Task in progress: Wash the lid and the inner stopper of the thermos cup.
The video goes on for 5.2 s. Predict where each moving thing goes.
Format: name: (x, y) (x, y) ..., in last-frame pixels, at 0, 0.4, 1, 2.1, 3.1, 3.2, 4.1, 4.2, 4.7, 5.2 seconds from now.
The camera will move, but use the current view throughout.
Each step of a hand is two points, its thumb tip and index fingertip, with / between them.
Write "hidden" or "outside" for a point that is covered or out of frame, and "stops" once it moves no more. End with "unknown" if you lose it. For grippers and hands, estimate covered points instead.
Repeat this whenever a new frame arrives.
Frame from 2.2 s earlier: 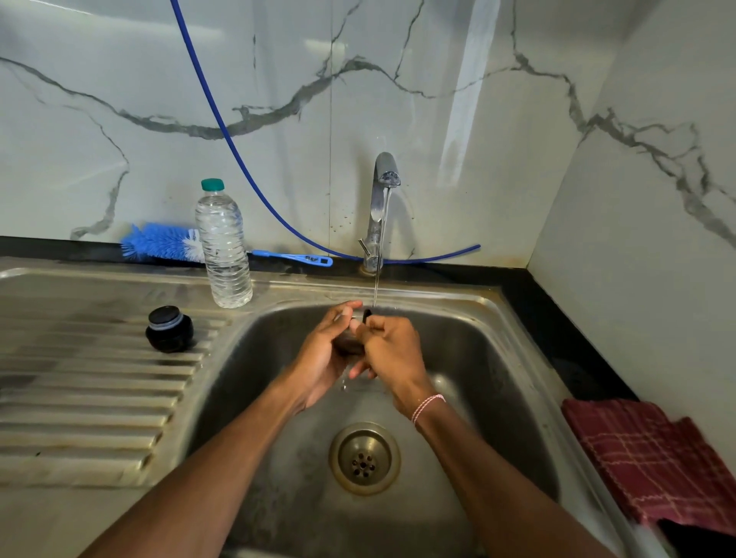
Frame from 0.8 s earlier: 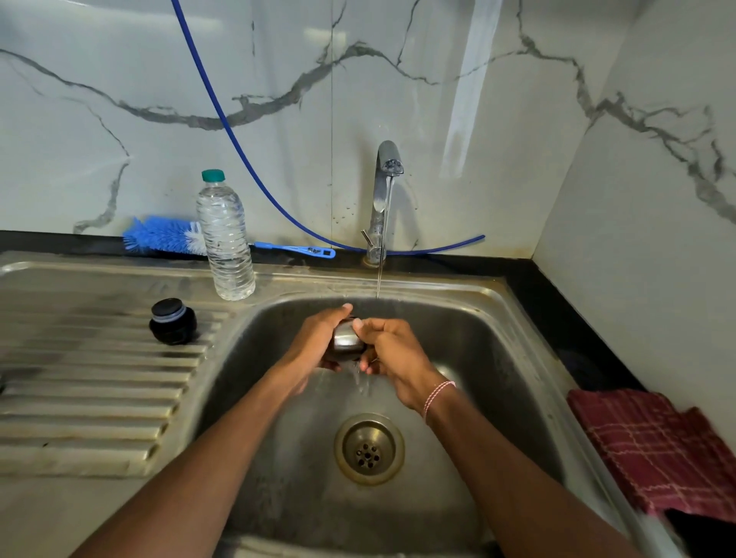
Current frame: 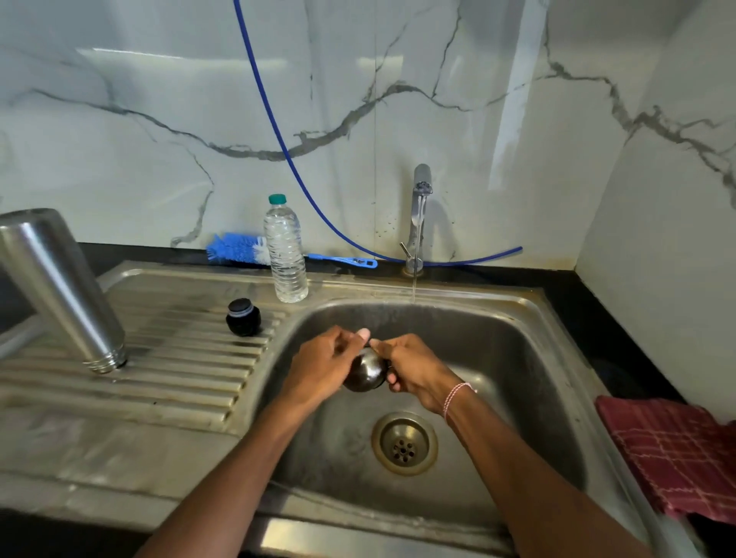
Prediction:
steel cup-shaped thermos lid: (365, 369) (297, 355) (180, 346) stops
black thermos stopper: (243, 318) (243, 318) (243, 318) (396, 322) (400, 334) (403, 334) (400, 331) (402, 331) (408, 333) (399, 331)
left hand: (367, 331)/(356, 347) (319, 361)/(297, 339) (202, 350)/(159, 330) (412, 310)/(394, 311) (390, 317)/(396, 325) (402, 321)/(403, 322) (390, 317)/(391, 319) (391, 320)/(392, 320) (399, 320)/(403, 318) (385, 313)/(393, 327)
right hand: (372, 339)/(366, 359) (327, 337)/(324, 337) (330, 366)/(328, 369) (414, 303)/(394, 319) (398, 317)/(393, 319) (411, 311)/(407, 317) (403, 317)/(397, 316) (406, 318)/(399, 318) (414, 308)/(401, 324) (404, 321)/(403, 311)

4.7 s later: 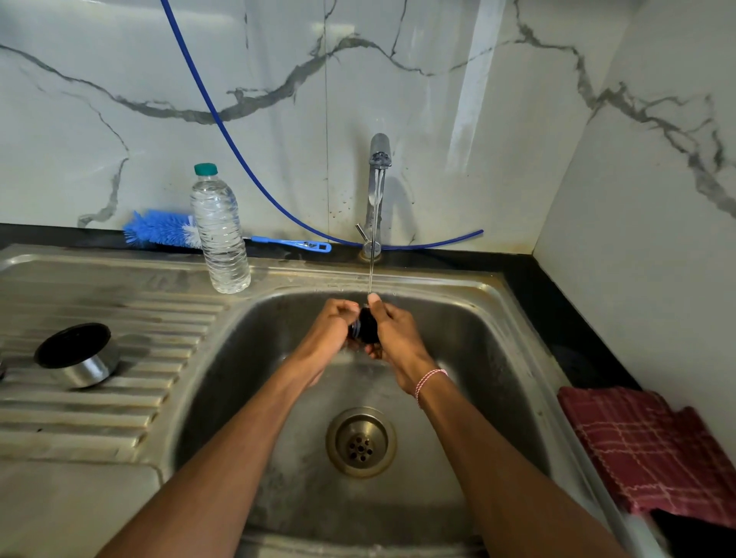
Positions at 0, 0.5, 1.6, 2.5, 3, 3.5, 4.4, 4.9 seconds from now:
black thermos stopper: (365, 326) (355, 323) (356, 323) (365, 328) (365, 327) (344, 316) (357, 315) (356, 317)
left hand: (356, 311)/(359, 309) (340, 304)/(349, 319) (338, 302)/(353, 321) (363, 327)/(368, 312) (360, 329)/(365, 313) (328, 309)/(346, 309) (356, 319)/(353, 296) (354, 329)/(359, 298)
right hand: (371, 297)/(357, 315) (360, 312)/(359, 300) (365, 311)/(356, 302) (382, 301)/(376, 314) (376, 303)/(372, 315) (355, 317)/(358, 300) (349, 333)/(363, 304) (365, 315)/(366, 305)

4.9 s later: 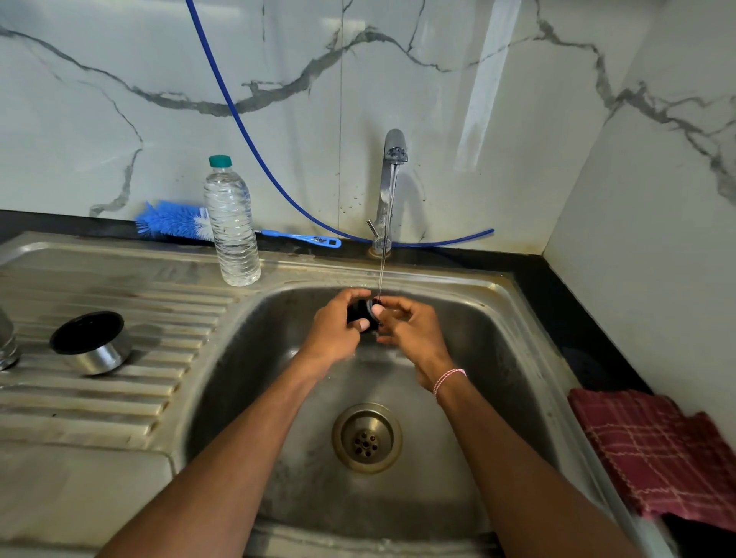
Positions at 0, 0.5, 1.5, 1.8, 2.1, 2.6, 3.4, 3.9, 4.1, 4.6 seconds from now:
black thermos stopper: (365, 313) (367, 327) (365, 321) (367, 322) (367, 323) (361, 342) (349, 291) (356, 355) (354, 291) (335, 340)
left hand: (363, 325)/(368, 294) (360, 342)/(367, 307) (364, 338)/(368, 300) (371, 341)/(374, 304) (371, 347)/(378, 308) (360, 309)/(352, 353) (321, 347)/(321, 293) (302, 341)/(312, 332) (305, 342)/(317, 333) (314, 331)/(321, 319)
right hand: (375, 311)/(375, 301) (378, 324)/(375, 313) (382, 321)/(376, 313) (376, 319)/(379, 317) (380, 327)/(378, 320) (370, 329)/(369, 344) (349, 298)/(352, 272) (355, 356)/(349, 336) (354, 304)/(361, 280) (337, 349)/(343, 327)

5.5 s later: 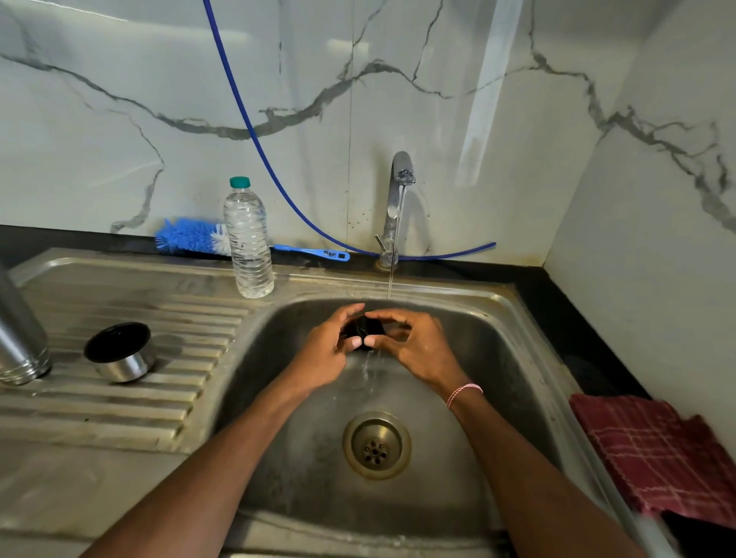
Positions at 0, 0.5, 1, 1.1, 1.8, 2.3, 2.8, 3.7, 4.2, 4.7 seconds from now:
black thermos stopper: (363, 331) (357, 330) (357, 331) (357, 333) (369, 344) (375, 346) (376, 344) (386, 335) stops
left hand: (354, 345)/(362, 305) (360, 345)/(359, 309) (367, 347)/(362, 315) (366, 347)/(362, 316) (372, 346)/(368, 329) (371, 343)/(377, 336) (372, 341)/(376, 326) (375, 352)/(377, 321) stops
right hand: (368, 339)/(368, 312) (364, 339)/(369, 312) (372, 330)/(368, 317) (372, 329)/(368, 318) (387, 329)/(382, 324) (380, 331)/(380, 330) (376, 343)/(385, 328) (380, 337)/(390, 316) stops

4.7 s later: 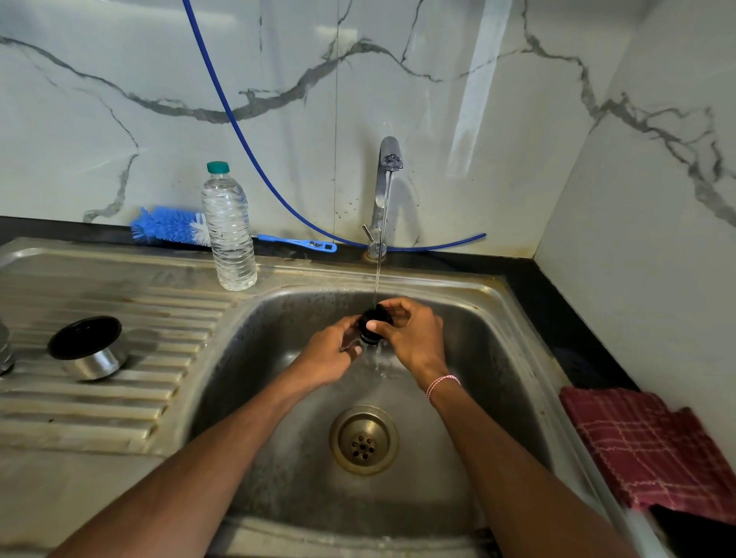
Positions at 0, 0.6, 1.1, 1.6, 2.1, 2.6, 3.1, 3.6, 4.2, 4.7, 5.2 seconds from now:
black thermos stopper: (374, 324) (373, 324) (374, 324) (374, 323) (373, 323) (373, 324) (373, 324) (368, 339) (345, 342) stops
left hand: (359, 348)/(362, 315) (361, 348)/(361, 316) (362, 348)/(363, 315) (363, 348)/(363, 315) (360, 347)/(362, 316) (359, 346)/(361, 317) (359, 345)/(360, 318) (353, 365)/(351, 344) (340, 328)/(345, 343) (345, 330)/(344, 347) (346, 329)/(340, 349)
right hand: (369, 326)/(380, 305) (369, 326)/(379, 306) (369, 326)/(380, 304) (369, 325)/(380, 305) (373, 321)/(380, 302) (374, 317)/(380, 303) (374, 312)/(380, 303) (356, 333)/(370, 322) (338, 339)/(347, 316) (340, 342)/(348, 321) (344, 336)/(345, 323)

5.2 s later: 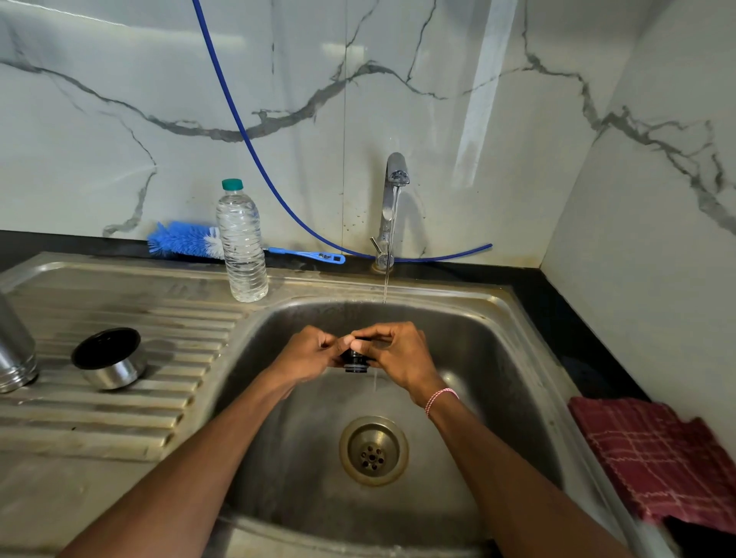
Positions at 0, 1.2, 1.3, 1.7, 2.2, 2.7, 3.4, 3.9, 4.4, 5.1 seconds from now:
black thermos stopper: (355, 354) (318, 327) (329, 357) (343, 387) (292, 344) (174, 330) (176, 335) stops
left hand: (355, 339)/(349, 359) (285, 337)/(290, 340) (275, 345)/(282, 341) (281, 357)/(293, 350) (157, 422)/(158, 395) (154, 410)/(151, 386) (146, 409)/(154, 396) (190, 411)/(206, 402) (364, 338)/(367, 329) (359, 321)/(355, 339)
right hand: (353, 346)/(354, 333) (303, 338)/(307, 308) (314, 366)/(313, 343) (335, 409)/(335, 372) (285, 346)/(283, 326) (165, 347)/(160, 307) (204, 347)/(197, 320) (375, 342)/(367, 340) (372, 344)/(364, 329) (387, 329)/(385, 326)

